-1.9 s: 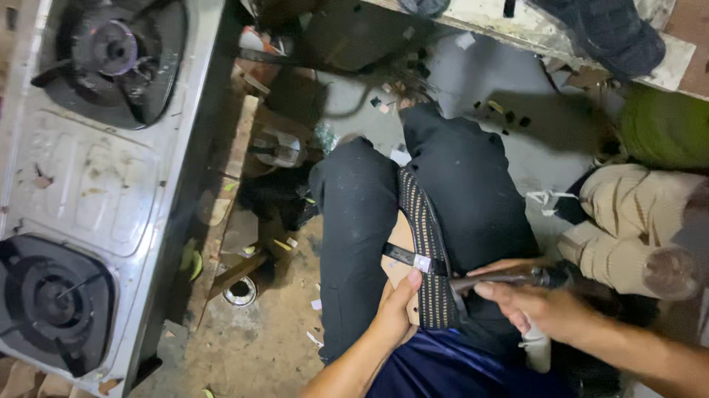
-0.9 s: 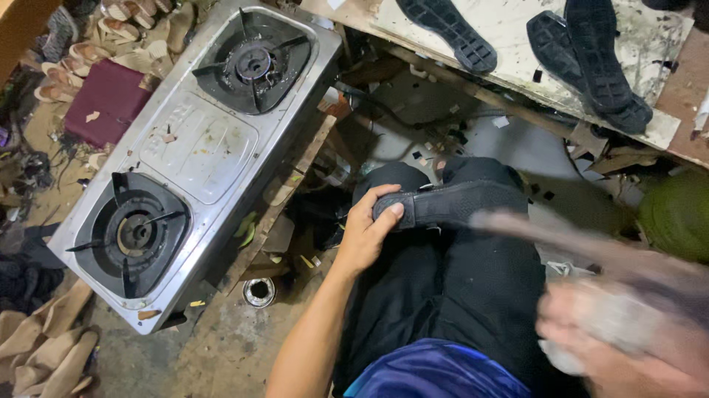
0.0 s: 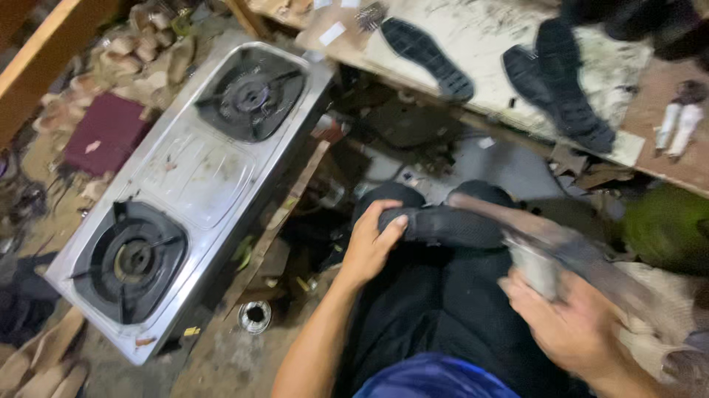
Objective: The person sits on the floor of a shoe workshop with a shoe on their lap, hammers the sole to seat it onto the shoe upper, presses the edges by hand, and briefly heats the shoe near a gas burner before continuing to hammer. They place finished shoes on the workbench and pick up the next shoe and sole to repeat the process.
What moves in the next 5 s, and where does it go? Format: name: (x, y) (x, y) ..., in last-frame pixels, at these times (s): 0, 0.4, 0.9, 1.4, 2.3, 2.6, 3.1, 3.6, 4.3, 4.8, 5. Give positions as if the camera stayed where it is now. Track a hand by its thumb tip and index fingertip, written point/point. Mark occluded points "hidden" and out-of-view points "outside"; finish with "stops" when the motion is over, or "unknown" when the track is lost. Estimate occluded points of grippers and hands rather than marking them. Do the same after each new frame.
black woven strap shoe on a last: (443, 228) (451, 230) (454, 227) (457, 227) (456, 232) (457, 230) (454, 227) (455, 225) (447, 216) stops
hammer with white wrapped handle: (537, 263) (489, 270) (490, 260) (516, 279) (644, 272) (573, 275) (626, 375) (499, 284) (588, 314) (471, 249) (495, 238)
left hand: (402, 222)/(398, 208) (412, 237)/(400, 207) (422, 256)/(410, 223) (436, 245)/(437, 205) (430, 236)/(430, 221) (436, 238)/(434, 220) (437, 255)/(433, 219) (426, 251)/(436, 203) (414, 237)/(397, 194) (414, 232)/(396, 190) (409, 227)/(394, 185)
right hand: (518, 294)/(514, 278) (480, 290)/(509, 288) (478, 285)/(488, 251) (517, 317)/(531, 295) (593, 289)/(592, 271) (555, 298)/(560, 301) (555, 339)/(560, 317) (486, 300)/(498, 281) (528, 268)/(520, 271) (470, 276)/(480, 262) (486, 273)/(498, 270)

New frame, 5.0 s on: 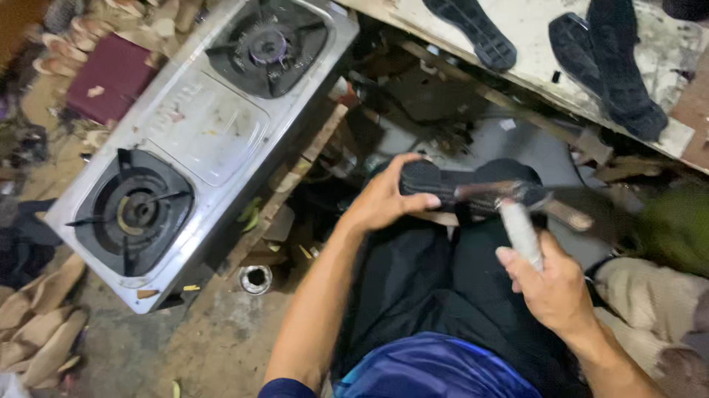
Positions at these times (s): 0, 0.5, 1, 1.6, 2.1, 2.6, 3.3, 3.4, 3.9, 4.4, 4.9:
black woven strap shoe on a last: (470, 192) (469, 194) (474, 193) (477, 198) (480, 201) (486, 206) (475, 207) (478, 206) (480, 210) (479, 243) (473, 275)
hammer with white wrapped handle: (518, 224) (538, 233) (697, 146) (527, 230) (655, 312) (541, 263) (556, 267) (574, 263) (673, 325) outside outside
left hand: (431, 205)/(417, 160) (436, 208)/(423, 162) (433, 202)/(419, 161) (438, 212)/(423, 163) (465, 237)/(473, 170) (458, 241)/(481, 173) (450, 236)/(476, 172) (452, 238)/(479, 173) (453, 243)/(479, 174) (459, 282)/(461, 210) (454, 315)/(469, 247)
right hand: (504, 260)/(517, 258) (494, 264)/(510, 246) (663, 177)/(672, 190) (535, 262)/(545, 234) (565, 300)/(574, 270) (528, 287)/(545, 253) (527, 284)/(552, 273) (549, 285)/(560, 274) (630, 310)/(640, 293) outside (661, 170)/(691, 140)

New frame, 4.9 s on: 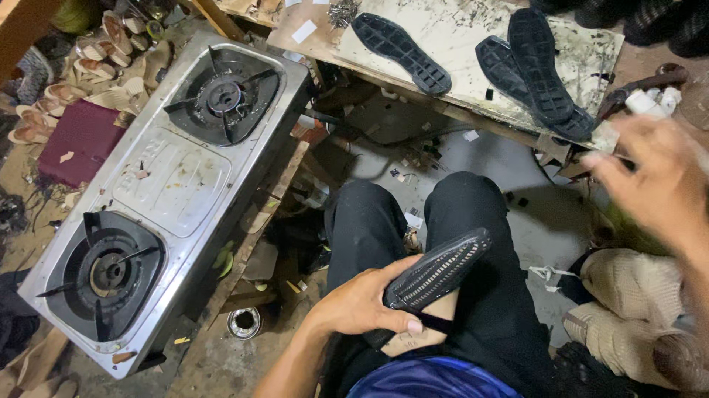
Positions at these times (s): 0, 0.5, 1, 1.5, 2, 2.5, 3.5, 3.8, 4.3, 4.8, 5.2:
black woven strap shoe on a last: (434, 287) (468, 318) (429, 293) (428, 282) (463, 170) outside outside stops
hammer with white wrapped handle: (645, 107) (661, 119) stops
black woven strap shoe on a last: hidden hidden hidden hidden outside outside outside outside (370, 198) outside (181, 77)
left hand: (418, 330)/(430, 260) (436, 374)/(456, 280) (412, 303)/(441, 277) (417, 286)/(433, 266) (372, 230)/(373, 194) (358, 209)/(364, 185) (361, 196)/(345, 211) (365, 184)/(356, 190) (368, 224)/(365, 214) (215, 14)/(191, 3) (175, 83)/(152, 78)
right hand: (595, 164)/(614, 133) (495, 287)/(496, 264) (470, 274)/(463, 242) (463, 280)/(467, 244) (474, 216)/(497, 160) outside outside outside (450, 235)/(452, 203) (422, 240)/(420, 221) (412, 238)/(411, 219)

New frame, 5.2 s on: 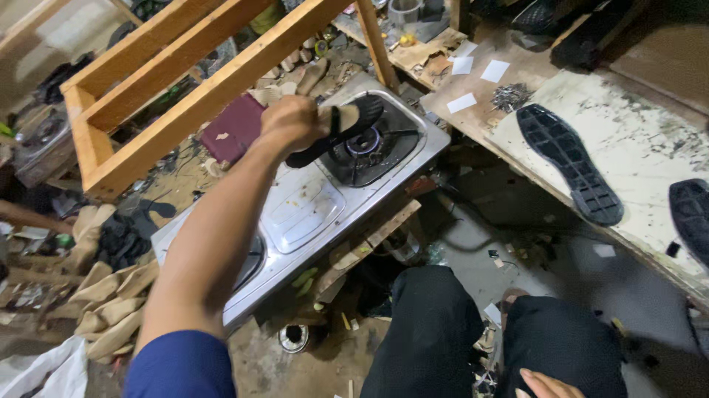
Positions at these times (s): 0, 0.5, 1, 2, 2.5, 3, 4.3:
black woven strap shoe on a last: (336, 128) (312, 128) (490, 354) outside outside hidden outside
black rubber sole: outside outside outside (488, 345) (482, 241) (376, 114) (502, 173)
left hand: (329, 133)/(312, 124) (300, 141)/(286, 133) (428, 341)/(432, 321) (450, 361)/(470, 329) (448, 323)/(447, 281) (455, 315)/(462, 303) (491, 354)/(485, 329)
right hand: (497, 372)/(504, 348) (497, 378)/(501, 355) outside (539, 389)/(521, 358) (476, 271)/(482, 262) (366, 123)/(380, 116) (485, 216)/(498, 181)

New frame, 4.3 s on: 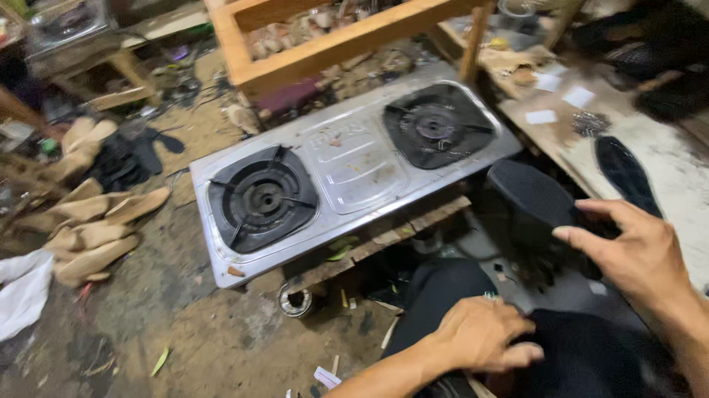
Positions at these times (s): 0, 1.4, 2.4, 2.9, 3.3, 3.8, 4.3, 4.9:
black woven strap shoe on a last: (460, 387) outside outside outside outside outside outside outside
black rubber sole: (543, 201) outside outside outside outside outside outside outside
left hand: (543, 358)/(535, 335) outside/(525, 394) outside outside outside outside outside outside
right hand: (565, 235)/(583, 207) outside outside outside outside outside outside outside

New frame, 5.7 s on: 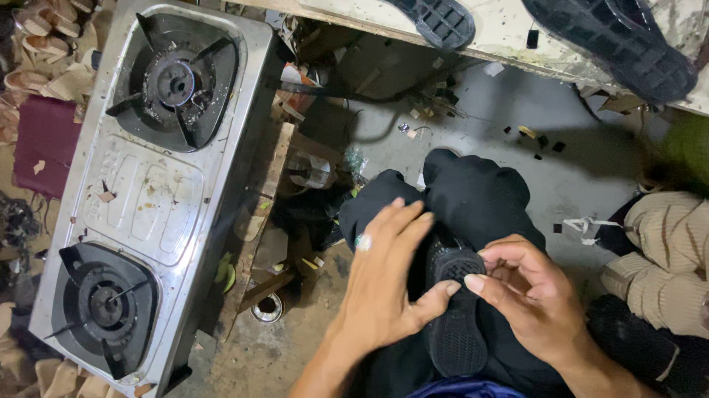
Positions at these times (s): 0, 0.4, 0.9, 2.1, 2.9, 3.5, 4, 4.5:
black woven strap shoe on a last: (454, 301) (457, 329) (419, 351) (412, 373) (415, 374) (427, 390) (444, 391) (442, 394)
black rubber sole: (458, 312) (458, 338) (426, 363) (415, 397) outside outside outside outside
left hand: (447, 290)/(431, 232) (464, 333)/(452, 281) (428, 372)/(400, 326) outside/(388, 378) outside/(389, 397) outside/(444, 353) outside/(453, 361) outside/(458, 367)
right hand: (475, 283)/(483, 261) (479, 319)/(482, 299) (450, 377)/(456, 345) outside/(439, 387) outside/(465, 387) outside/(473, 358) outside/(494, 389) outside/(480, 377)

